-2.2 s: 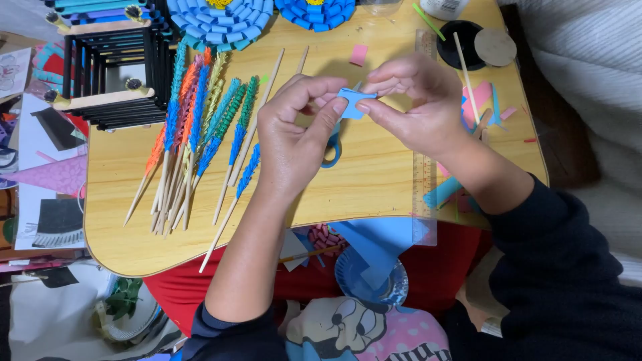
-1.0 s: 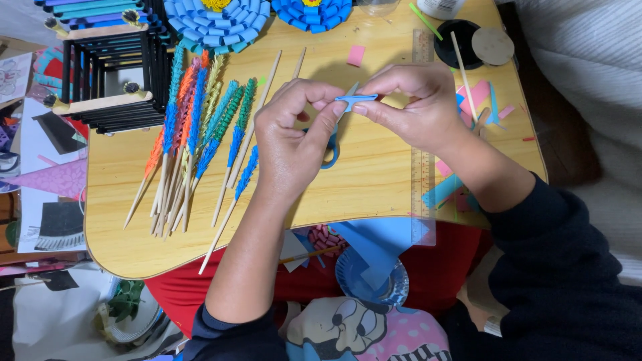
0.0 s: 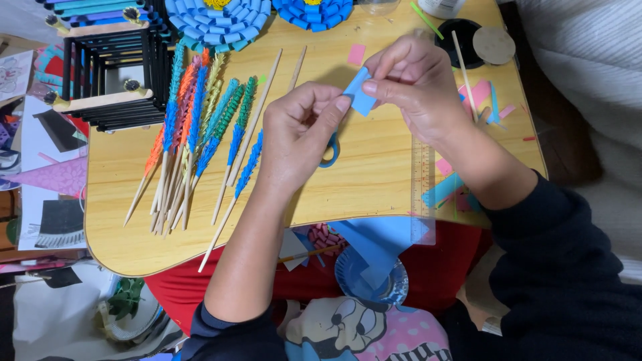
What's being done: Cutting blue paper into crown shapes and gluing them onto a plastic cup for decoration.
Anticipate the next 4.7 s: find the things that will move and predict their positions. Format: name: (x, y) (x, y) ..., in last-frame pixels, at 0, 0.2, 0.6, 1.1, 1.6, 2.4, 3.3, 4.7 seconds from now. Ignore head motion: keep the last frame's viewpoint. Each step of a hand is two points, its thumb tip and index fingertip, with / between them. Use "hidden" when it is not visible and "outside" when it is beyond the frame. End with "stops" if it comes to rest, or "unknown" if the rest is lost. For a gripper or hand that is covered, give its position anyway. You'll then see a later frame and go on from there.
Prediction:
small light blue paper square: (360, 92) (358, 95) (371, 74) (380, 62) (381, 50) (406, 26) (372, 60) (370, 63)
blue-handled scissors: (332, 142) (332, 142) (336, 117) (337, 148) (324, 170) (335, 93) (349, 107) (346, 111)
left hand: (345, 101)/(350, 102) (342, 101)/(347, 110) (335, 128)/(319, 123) (310, 162)/(310, 163) (317, 205)/(296, 201) (357, 132)/(329, 122) (350, 155)/(350, 120) (336, 157)/(347, 116)
right hand: (362, 87)/(380, 81) (362, 89)/(361, 83) (373, 77)/(370, 60) (387, 65)/(385, 48) (385, 61)/(384, 36) (408, 44)/(416, 12) (373, 79)/(378, 52) (372, 82)/(375, 57)

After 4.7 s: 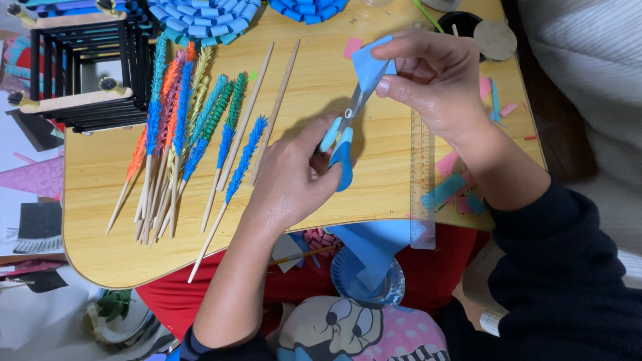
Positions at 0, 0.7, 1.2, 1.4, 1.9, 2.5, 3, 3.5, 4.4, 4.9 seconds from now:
small light blue paper square: (371, 63) (369, 67) (369, 66) (368, 67) (367, 68) (367, 69) (367, 69) (375, 74) (359, 97) (388, 45)
blue-handled scissors: (347, 117) (346, 120) (346, 119) (346, 120) (345, 121) (344, 123) (344, 123) (311, 105) (310, 96) (345, 134)
left hand: (334, 163)/(346, 119) (333, 163)/(347, 122) (333, 160)/(346, 133) (333, 161)/(347, 133) (330, 162)/(348, 134) (327, 164)/(346, 136) (326, 163)/(346, 133) (350, 144)/(326, 112) (354, 124)/(328, 104) (364, 175)/(335, 136)
right hand: (373, 84)/(376, 57) (373, 87)/(375, 58) (371, 88)/(375, 56) (373, 88)/(376, 59) (370, 90)/(376, 59) (370, 90)/(374, 59) (371, 90)/(374, 61) (377, 91)/(381, 62) (370, 105)/(362, 88) (396, 63)/(401, 36)

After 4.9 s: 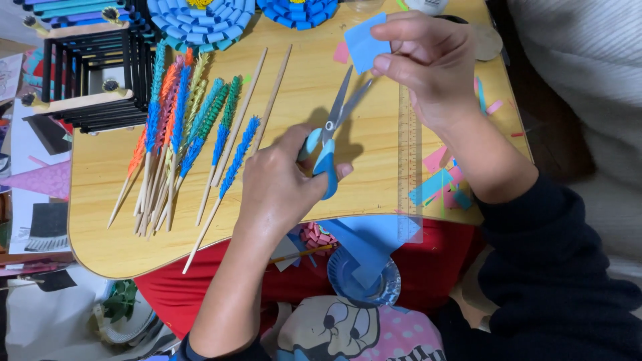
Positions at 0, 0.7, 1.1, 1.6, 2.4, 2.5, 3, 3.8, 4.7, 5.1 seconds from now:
small light blue paper square: (366, 44) (346, 60) (344, 65) (341, 68) (342, 73) (341, 73) (341, 74) (341, 76) (345, 84) (351, 93)
blue-handled scissors: (329, 129) (327, 114) (326, 114) (327, 113) (329, 116) (329, 116) (329, 116) (329, 117) (325, 131) (317, 137)
left hand: (347, 168)/(321, 132) (347, 153)/(324, 128) (345, 154)/(324, 134) (346, 154)/(330, 128) (327, 155)/(327, 150) (326, 155)/(326, 152) (322, 156)/(326, 155) (322, 157)/(329, 157) (307, 172)/(307, 173) (294, 177)/(291, 180)
right hand: (375, 62)/(377, 36) (353, 74)/(356, 52) (352, 76)/(354, 56) (348, 83)/(349, 56) (349, 88)/(352, 58) (349, 88)/(353, 58) (348, 88)/(352, 58) (348, 89)/(352, 60) (358, 91)/(349, 65) (362, 95)/(348, 77)

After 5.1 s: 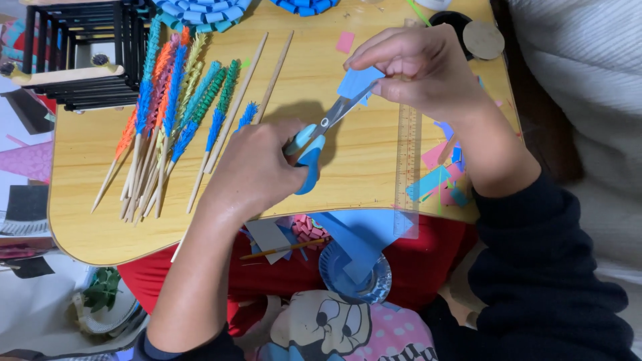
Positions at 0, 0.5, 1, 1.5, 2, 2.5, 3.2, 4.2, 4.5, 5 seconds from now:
small light blue paper square: (359, 82) (357, 89) (355, 88) (354, 88) (354, 87) (353, 89) (354, 89) (354, 96) stops
left hand: (296, 167)/(294, 169) (292, 163)/(297, 163) (294, 159)/(295, 161) (293, 158)/(296, 160) (294, 157)/(297, 158) (291, 160)/(297, 160) (288, 158)/(298, 160) (297, 154)/(313, 147) (295, 154)/(320, 139) (297, 151)/(316, 140)
right hand: (370, 85)/(358, 65) (364, 87)/(349, 74) (369, 86)/(347, 75) (363, 94)/(347, 74) (361, 95)/(346, 72) (360, 97)/(346, 74) (362, 99)/(345, 74) (362, 102)/(342, 81) stops

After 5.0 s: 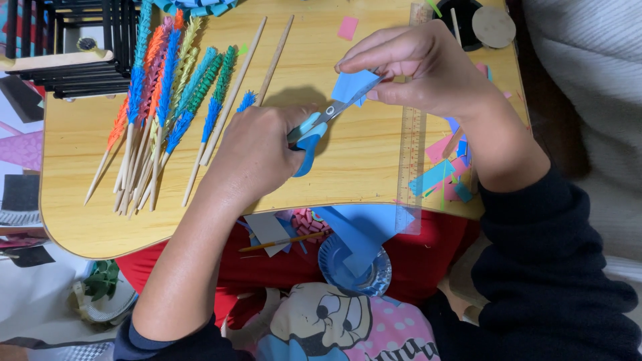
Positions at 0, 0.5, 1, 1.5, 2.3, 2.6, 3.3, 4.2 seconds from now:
small light blue paper square: (354, 86) (370, 56) (365, 47) (393, 6) (370, 20) (361, 25) (357, 35) (355, 39)
blue-handled scissors: (327, 113) (318, 108) (302, 43) (331, 102) (343, 81) stops
left hand: (296, 143)/(316, 131) (293, 149)/(285, 152) (363, 74)/(338, 40) (351, 143)/(314, 136) (360, 123)/(320, 121) (360, 123)/(325, 119) (358, 123)/(324, 124) (354, 122)/(337, 120)
right hand: (365, 94)/(341, 70) (378, 74)/(366, 34) (373, 66)/(362, 19) (398, 33)/outside (373, 41)/outside (367, 48)/(373, 2) (362, 57)/outside (360, 60)/(367, 30)

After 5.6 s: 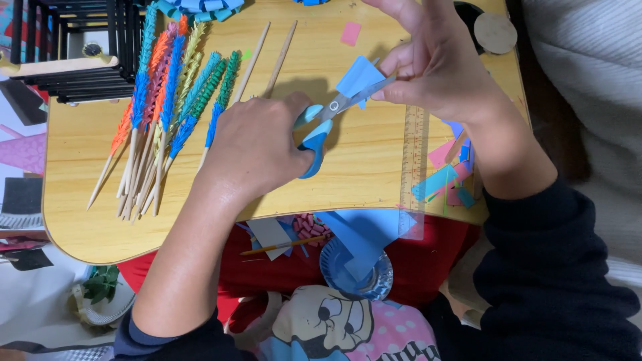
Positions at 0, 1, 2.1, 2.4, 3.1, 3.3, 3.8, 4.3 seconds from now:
small light blue paper square: (361, 79) (359, 94) (360, 72) (358, 82) (382, 25) (388, 22) (365, 39) (359, 51)
blue-handled scissors: (331, 109) (335, 116) (303, 52) (312, 56) (329, 79) (334, 101) (342, 91) (345, 88)
left hand: (301, 153)/(299, 134) (291, 154)/(317, 127) (358, 91)/(336, 61) (356, 99)/(340, 69) (357, 124)/(330, 96) (342, 139)/(321, 102) (354, 129)/(330, 105) (350, 127)/(331, 121)
right hand: (376, 91)/outside (370, 101)/outside (369, 87)/outside (366, 98)/outside (383, 46)/(392, 19) (387, 44)/(398, 5) (367, 55)/(373, 28) (360, 66)/outside

